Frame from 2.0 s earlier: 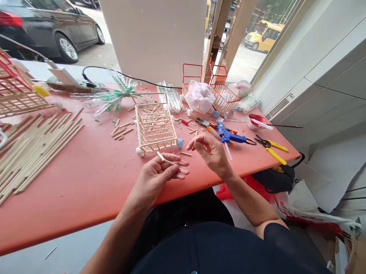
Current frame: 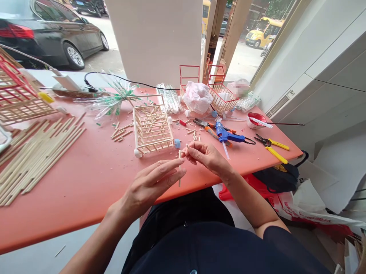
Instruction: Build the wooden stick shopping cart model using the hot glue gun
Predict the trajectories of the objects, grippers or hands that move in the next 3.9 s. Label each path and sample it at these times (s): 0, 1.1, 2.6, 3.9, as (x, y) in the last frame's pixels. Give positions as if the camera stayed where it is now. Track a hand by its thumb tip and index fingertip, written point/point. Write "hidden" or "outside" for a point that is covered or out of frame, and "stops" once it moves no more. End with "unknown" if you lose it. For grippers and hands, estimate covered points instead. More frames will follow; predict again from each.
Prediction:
long wooden stick with a short end piece: (180, 167) (171, 158) stops
left hand: (175, 175)/(189, 171) (181, 153)/(181, 152) (178, 155)/(181, 153) (178, 154)/(181, 155)

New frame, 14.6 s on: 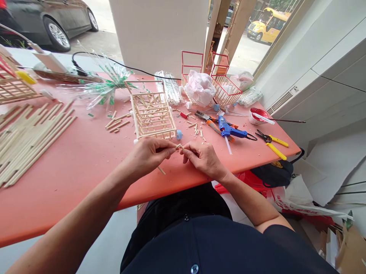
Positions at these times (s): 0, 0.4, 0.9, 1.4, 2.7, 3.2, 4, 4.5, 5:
left hand: (176, 149)/(178, 155) (176, 149)/(177, 154) (176, 149)/(177, 153) (176, 148)/(180, 143) (178, 147)/(180, 145) (178, 147)/(182, 147) stops

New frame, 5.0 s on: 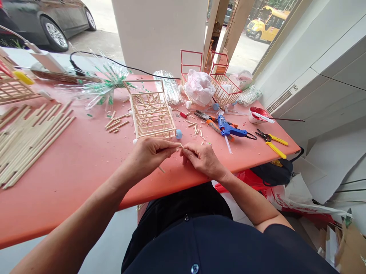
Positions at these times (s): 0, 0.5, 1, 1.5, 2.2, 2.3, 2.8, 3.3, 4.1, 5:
small translucent white plastic cap: hidden hidden hidden hidden hidden (221, 113) (221, 113) (222, 111) (222, 110) (244, 98)
right hand: (181, 150)/(181, 159) (178, 150)/(179, 159) (181, 149)/(179, 158) (181, 149)/(180, 159) (179, 148)/(179, 157) (180, 149)/(179, 156) (228, 108)/(230, 109) (226, 109)/(224, 111) (227, 110)/(224, 111) (245, 99)/(242, 100)

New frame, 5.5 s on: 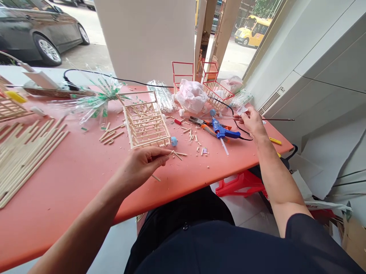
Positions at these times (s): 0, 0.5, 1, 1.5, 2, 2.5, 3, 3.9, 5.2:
long wooden stick with a short end piece: (163, 162) (163, 162) (163, 163) (162, 161) (162, 161) (165, 162) (165, 162) (164, 166) (168, 154)
short wooden stick piece: (178, 156) (178, 156) (178, 157) (178, 154) (176, 154) (178, 154) (178, 154) (179, 156) (184, 149)
small translucent white plastic cap: (242, 111) (249, 111) (182, 113) (172, 115) stops
left hand: (172, 157)/(174, 156) (173, 157)/(175, 156) (170, 158)/(175, 157) (169, 157)/(174, 155) (173, 156)/(175, 155) (172, 157)/(177, 154) (173, 155)/(177, 155) (174, 155)/(175, 160) (166, 146)/(168, 150)
right hand: (239, 114)/(241, 113) (250, 113)/(250, 115) (181, 111)/(186, 111) (184, 108)/(191, 116) (175, 157)/(174, 157) (172, 157)/(176, 162) (174, 156)/(176, 161) (174, 161)/(173, 165) (182, 151)/(182, 157)

